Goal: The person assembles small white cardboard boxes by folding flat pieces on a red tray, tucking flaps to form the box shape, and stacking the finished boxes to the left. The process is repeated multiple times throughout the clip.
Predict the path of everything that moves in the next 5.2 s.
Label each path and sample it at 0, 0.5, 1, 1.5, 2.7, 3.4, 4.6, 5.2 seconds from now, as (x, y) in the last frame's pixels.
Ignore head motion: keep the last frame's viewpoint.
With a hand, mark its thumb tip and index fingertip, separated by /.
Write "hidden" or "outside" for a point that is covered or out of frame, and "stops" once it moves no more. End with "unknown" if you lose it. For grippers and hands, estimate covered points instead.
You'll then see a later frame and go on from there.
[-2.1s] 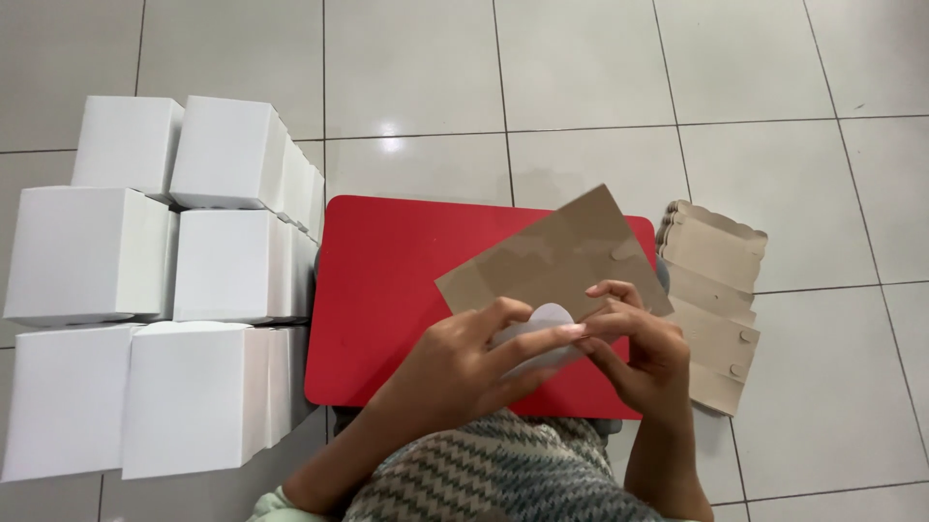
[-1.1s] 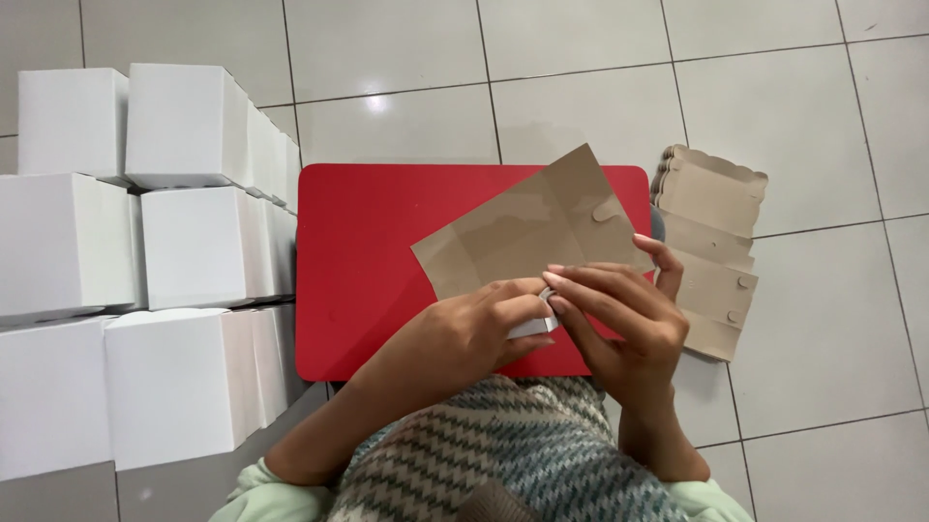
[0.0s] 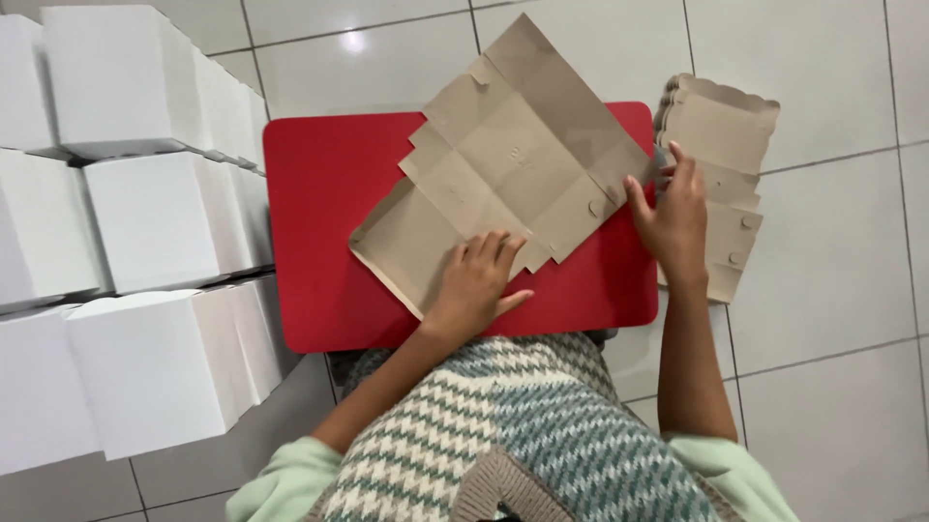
white cardboard box with brown inside: (493, 177) (496, 172) (458, 191) (435, 180) (449, 178) (447, 161) (431, 186) (489, 216)
left hand: (526, 298)/(521, 240) (496, 245)/(509, 226) (522, 288)/(507, 248) (489, 249)/(483, 238) (495, 266)/(511, 213) (480, 246)/(488, 232) (514, 273)/(505, 265) (498, 282)/(509, 254)
right hand: (628, 182)/(673, 145) (618, 174)/(624, 134) (505, 274)/(508, 229) (560, 243)/(561, 243) (510, 241)/(530, 221) (515, 242)/(519, 244) (502, 260)/(509, 255) (641, 264)/(573, 191)

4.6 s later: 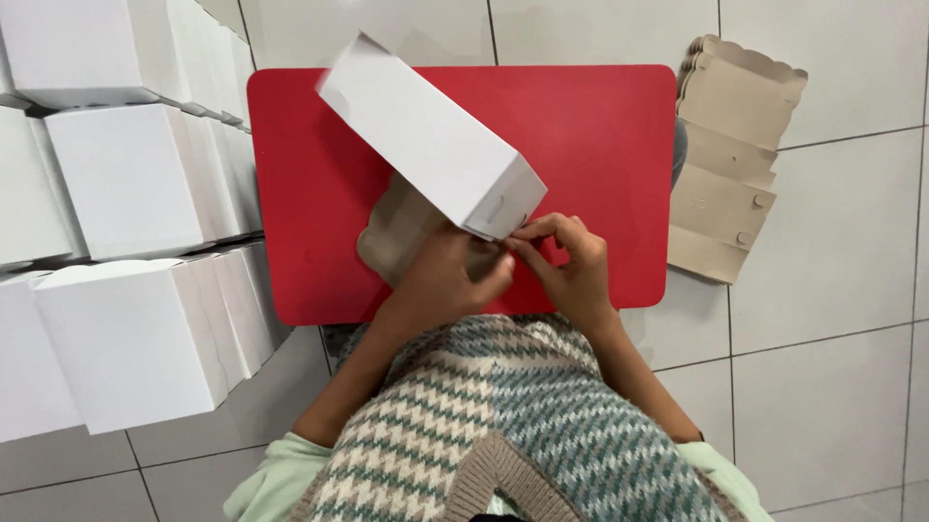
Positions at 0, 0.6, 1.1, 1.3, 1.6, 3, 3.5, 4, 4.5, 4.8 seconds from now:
white cardboard box with brown inside: (436, 157) (497, 191) (511, 205) (510, 200) (510, 203) (484, 238) (483, 240) (483, 240) (487, 235) (492, 232)
left hand: (523, 257)/(514, 247) (503, 261)/(515, 232) (536, 227)/(551, 266) (463, 184)/(516, 180) (490, 191)/(519, 192) (523, 240)/(512, 212) (514, 251)/(513, 227) (518, 251)/(525, 235) (528, 260)/(542, 251) (545, 272)/(564, 258)
right hand: (510, 239)/(517, 234) (667, 255)/(592, 167) (570, 221)/(583, 174) (574, 221)/(587, 170) (577, 235)/(589, 166) (528, 216)/(531, 216) (523, 219)/(531, 221) (509, 231)/(509, 225) (511, 233)/(518, 195) (514, 232)/(522, 198)

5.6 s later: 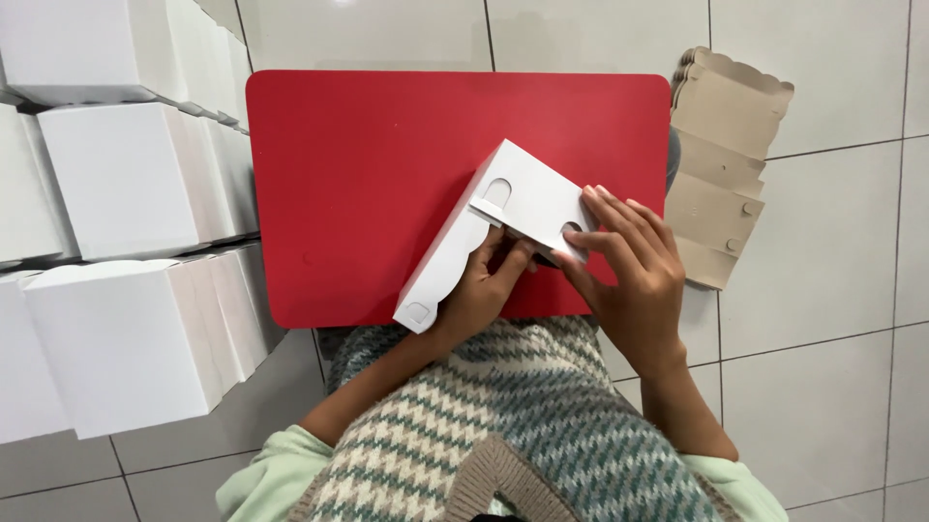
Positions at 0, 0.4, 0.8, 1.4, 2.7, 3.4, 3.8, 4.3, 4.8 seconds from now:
white cardboard box with brown inside: (496, 218) (500, 198) (496, 193) (497, 183) (512, 270) (499, 210) (488, 186) (308, 79) (303, 30)
left hand: (526, 246)/(539, 237) (537, 233)/(543, 246) (532, 229)/(541, 242) (537, 227)/(550, 243) (444, 245)/(489, 247) (485, 183)/(492, 146) (478, 257)/(392, 141) (164, 373)/(44, 347) (340, 326)/(256, 287)
right hand: (550, 247)/(571, 237) (556, 233)/(569, 242) (541, 236)/(554, 243) (536, 231)/(549, 238) (566, 213)/(559, 195) (490, 300)/(502, 223) (506, 292)/(543, 169) (223, 190)/(257, 131) (296, 197)/(326, 145)

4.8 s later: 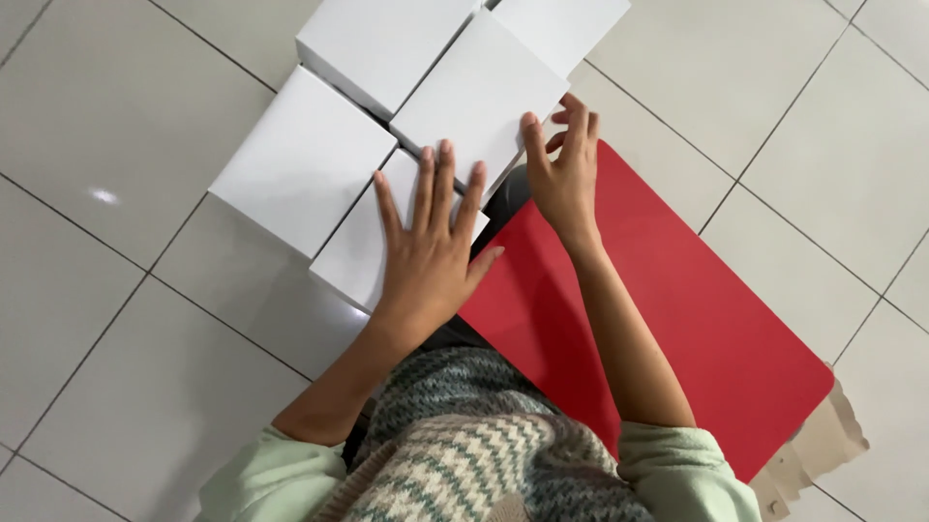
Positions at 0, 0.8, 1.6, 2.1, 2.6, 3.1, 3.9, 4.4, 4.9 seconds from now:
white cardboard box with brown inside: (479, 101) (252, 150) stops
cardboard box blank with small hole: (813, 449) (813, 449) (882, 291) outside outside (626, 155) (605, 142) (591, 189) (596, 195)
left hand: (505, 243)/(483, 163) (641, 348)/(667, 279) (735, 384)/(734, 358) (781, 320)/(788, 329) (825, 154)/(842, 155) (520, 275)/(520, 259) (515, 280)/(535, 241) (452, 278)/(489, 285) (539, 279)/(540, 232)
right hand: (530, 119)/(553, 103) (689, 289)/(731, 259) (740, 366)/(741, 354) (865, 356)/(857, 349) (925, 267)/(911, 246) (608, 280)/(607, 279) (557, 302)/(603, 236) (618, 355)/(610, 316) (551, 275)/(584, 232)

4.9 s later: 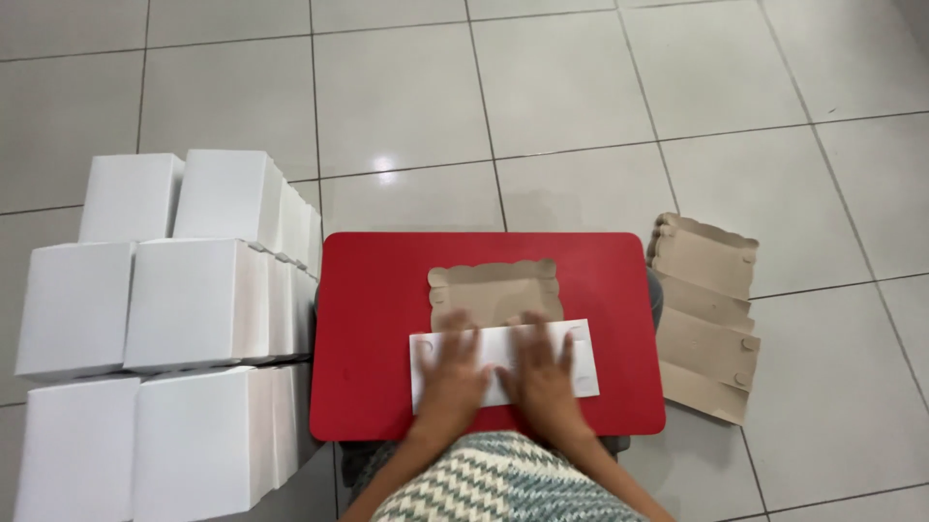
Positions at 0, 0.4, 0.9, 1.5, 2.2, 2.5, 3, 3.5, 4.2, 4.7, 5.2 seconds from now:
cardboard box blank with small hole: (501, 336) (496, 340) (492, 339) (494, 352) (490, 352) (492, 355) (499, 345) (523, 277) (517, 270) (508, 269) (504, 265)
left hand: (490, 371)/(477, 328) (468, 361)/(452, 315) (456, 354)/(443, 310) (456, 325)/(441, 284) (435, 326)/(429, 287) (457, 330)/(457, 291) (488, 289)/(491, 286) (536, 304)/(536, 295) (550, 320)/(559, 311) (549, 322)/(553, 309) (539, 329)/(545, 312)
right hand: (498, 368)/(513, 324) (492, 375)/(498, 335) (468, 285)/(486, 261) (518, 319)/(524, 286) (531, 322)/(533, 287) (520, 330)/(516, 298) (556, 297)/(563, 273) (596, 305)/(597, 309) (565, 325)/(570, 330) (563, 325)/(566, 330) (555, 320)/(556, 327)

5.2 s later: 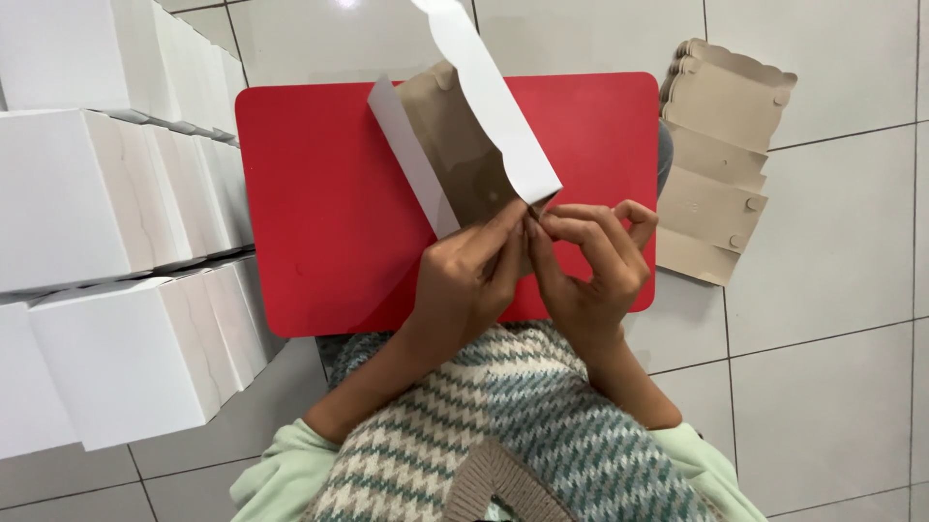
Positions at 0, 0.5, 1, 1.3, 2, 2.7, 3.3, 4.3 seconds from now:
cardboard box blank with small hole: (467, 138) (467, 150) (488, 214) (475, 215) (460, 218) (473, 159) (476, 154) (438, 178)
left hand: (516, 227)/(525, 204) (498, 215)/(507, 221) (336, 265)/(400, 215) (501, 288)/(499, 220) (511, 315)/(503, 259) (455, 299)/(460, 275) (512, 255)/(515, 209) (468, 228)/(504, 223)
right hand: (538, 214)/(539, 224) (540, 216)/(559, 206) (612, 167)/(603, 166) (536, 245)/(545, 243) (526, 260)/(537, 270) (472, 299)/(471, 288) (624, 129)/(660, 97) (495, 266)/(494, 214)

